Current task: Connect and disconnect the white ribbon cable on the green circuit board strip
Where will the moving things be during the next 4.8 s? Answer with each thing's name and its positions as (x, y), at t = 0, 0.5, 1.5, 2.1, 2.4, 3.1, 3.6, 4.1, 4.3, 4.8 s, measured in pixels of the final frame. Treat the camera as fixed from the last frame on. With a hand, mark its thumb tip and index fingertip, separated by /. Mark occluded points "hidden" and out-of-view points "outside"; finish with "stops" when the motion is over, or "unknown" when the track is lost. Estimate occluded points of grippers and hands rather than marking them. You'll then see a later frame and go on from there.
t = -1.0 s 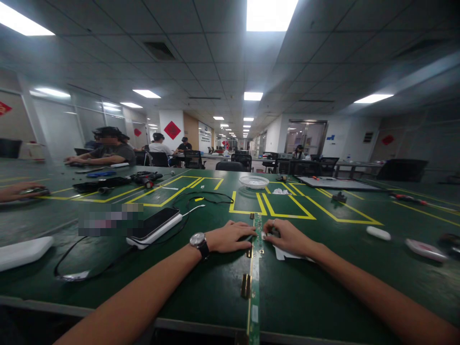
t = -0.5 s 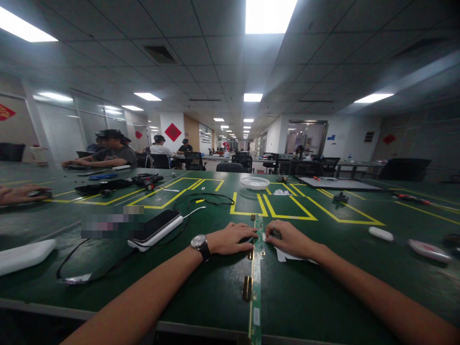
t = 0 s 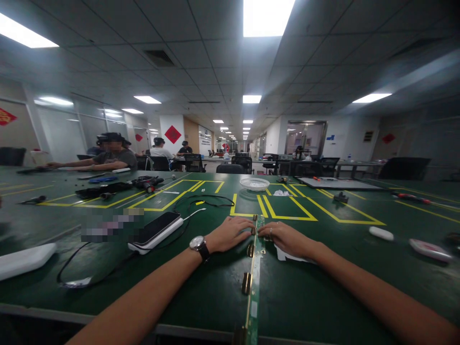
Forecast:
green circuit board strip: (256, 265) (271, 223) (274, 221) (272, 221) (259, 249) (255, 267) stops
white ribbon cable: (293, 257) (313, 243) (311, 241) (312, 243) (305, 229) (311, 245) (294, 263) stops
left hand: (251, 233)/(257, 229) (247, 224)/(251, 222) (248, 235)/(249, 233) (248, 234)/(249, 231) (247, 232)/(250, 227) (256, 249)/(258, 234) stops
right hand: (271, 237)/(257, 238) (301, 221)/(296, 222) (301, 220)/(299, 220) (295, 219)/(293, 218) (274, 233)/(266, 230) (300, 229)/(299, 228) (269, 244)/(269, 244) (265, 243)/(268, 244) stops

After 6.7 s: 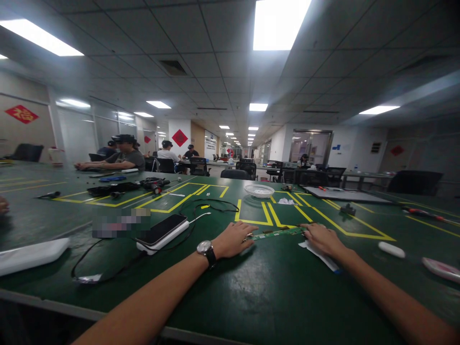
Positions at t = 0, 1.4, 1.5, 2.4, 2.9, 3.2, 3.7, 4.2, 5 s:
green circuit board strip: (276, 233) (262, 274) (262, 274) (258, 274) (258, 272) (257, 253) (278, 228) stops
white ribbon cable: (319, 255) (305, 270) (300, 275) (295, 271) (299, 272) (302, 263) (303, 255) (303, 256) (303, 261)
left hand: (254, 242)/(259, 230) (260, 254)/(262, 241) (260, 254)/(262, 241) (259, 255)/(264, 244) (254, 241)/(260, 229) (252, 238)/(257, 229) (250, 237)/(254, 228) (251, 240)/(255, 232) (250, 243)/(255, 235)
right hand: (306, 231)/(300, 226) (280, 246)/(277, 245) (274, 249)/(272, 248) (269, 251)/(271, 253) (278, 250)/(261, 248) (284, 241)/(271, 237) (296, 233)/(296, 232) (295, 235)/(296, 232) (291, 238)/(294, 232)

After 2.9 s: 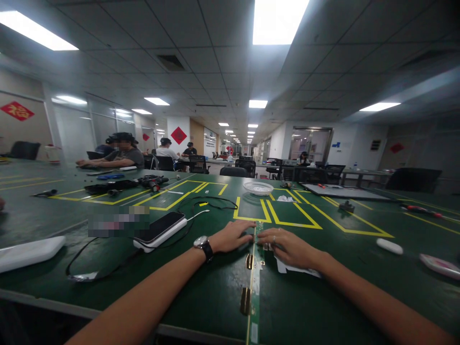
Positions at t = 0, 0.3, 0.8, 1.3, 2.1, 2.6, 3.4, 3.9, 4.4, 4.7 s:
green circuit board strip: (256, 269) (255, 251) (277, 226) (279, 226) (279, 227) (258, 237) (254, 272) stops
white ribbon cable: (298, 269) (301, 261) (301, 253) (301, 253) (302, 258) (306, 265) (308, 266) (295, 278) (290, 272) (289, 272)
left hand: (253, 238)/(259, 227) (250, 236)/(256, 227) (248, 235)/(253, 226) (249, 238)/(254, 230) (249, 241)/(253, 232) (249, 234)/(253, 228) (258, 255)/(261, 240) stops
right hand: (276, 248)/(259, 246) (283, 239)/(270, 235) (295, 231)/(295, 230) (294, 232)/(295, 229) (290, 236)/(293, 230) (279, 241)/(272, 235) (285, 239)/(284, 239) (267, 250)/(265, 248) stops

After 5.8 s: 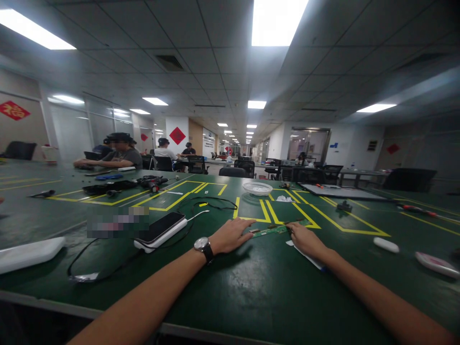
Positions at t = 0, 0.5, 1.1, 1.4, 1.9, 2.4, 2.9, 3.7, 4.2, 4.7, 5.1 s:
green circuit board strip: (270, 231) (270, 231) (257, 266) (258, 268) (259, 268) (259, 268) (258, 268) (263, 236) (277, 227) stops
white ribbon cable: (306, 255) (308, 257) (298, 238) (309, 256) (303, 266) (297, 270) (294, 265) (303, 257) (292, 252) stops
left hand: (253, 235)/(257, 223) (254, 238)/(257, 228) (256, 247)/(264, 231) (258, 252)/(265, 237) (260, 251)/(263, 239) (259, 251)/(262, 241) (258, 251)/(265, 241) (256, 239)/(261, 228) (254, 238)/(259, 227) (253, 236)/(259, 222) (254, 240)/(260, 226)
right hand: (292, 232)/(286, 226) (291, 232)/(285, 226) (275, 253)/(257, 246) (289, 230)/(287, 227) (276, 244)/(273, 239) (270, 245)/(267, 241) (269, 245)/(268, 245) (288, 232)/(279, 231) (293, 231)/(295, 232) (290, 233)/(289, 230) (290, 237)/(289, 230)

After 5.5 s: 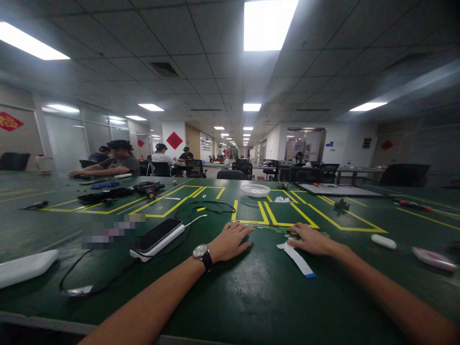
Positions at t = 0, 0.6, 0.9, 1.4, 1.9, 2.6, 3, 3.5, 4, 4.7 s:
green circuit board strip: (277, 229) (253, 244) (244, 265) (246, 270) (248, 272) (246, 271) (246, 269) (268, 229) (279, 224) (283, 225)
white ribbon cable: (298, 259) (315, 268) (305, 263) (302, 266) (290, 271) (292, 266) (293, 266) (296, 251) (291, 246) (291, 246)
left hand: (251, 244)/(256, 231) (251, 238)/(254, 229) (255, 253)/(264, 241) (257, 253)/(261, 244) (261, 255)/(262, 244) (260, 256)/(264, 246) (258, 247)/(262, 240) (252, 241)/(255, 233) stops
right hand: (287, 240)/(286, 231) (273, 248)/(263, 244) (275, 240)/(270, 236) (275, 245)/(272, 242) (268, 245)/(266, 242) (266, 246)/(266, 245) (269, 240)/(262, 240) (289, 231)/(285, 229) (292, 230)/(297, 229) (290, 231)/(296, 227)

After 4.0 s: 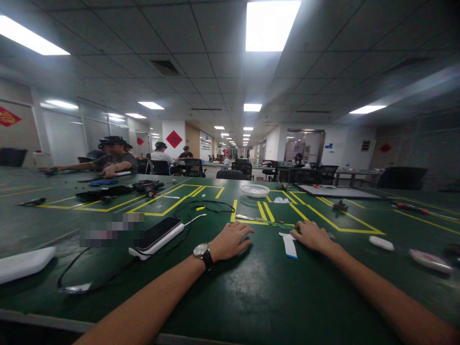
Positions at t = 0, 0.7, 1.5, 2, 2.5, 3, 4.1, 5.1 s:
green circuit board strip: (278, 224) (283, 226) (283, 226) (281, 226) (251, 258) (247, 270) stops
white ribbon cable: (289, 245) (289, 245) (289, 245) (296, 252) (297, 237) (295, 252) (290, 275) (288, 271)
left hand: (251, 243)/(255, 234) (250, 243)/(254, 235) (250, 245)/(254, 236) (250, 242)/(253, 235) (249, 238)/(253, 231) (254, 251)/(257, 244) stops
right hand: (291, 231)/(296, 230) (289, 232)/(295, 228) (285, 233)/(295, 229) (288, 228)/(293, 226) (270, 248)/(262, 241) (291, 235)/(296, 235) (265, 249)/(267, 249) (263, 248)/(266, 250)

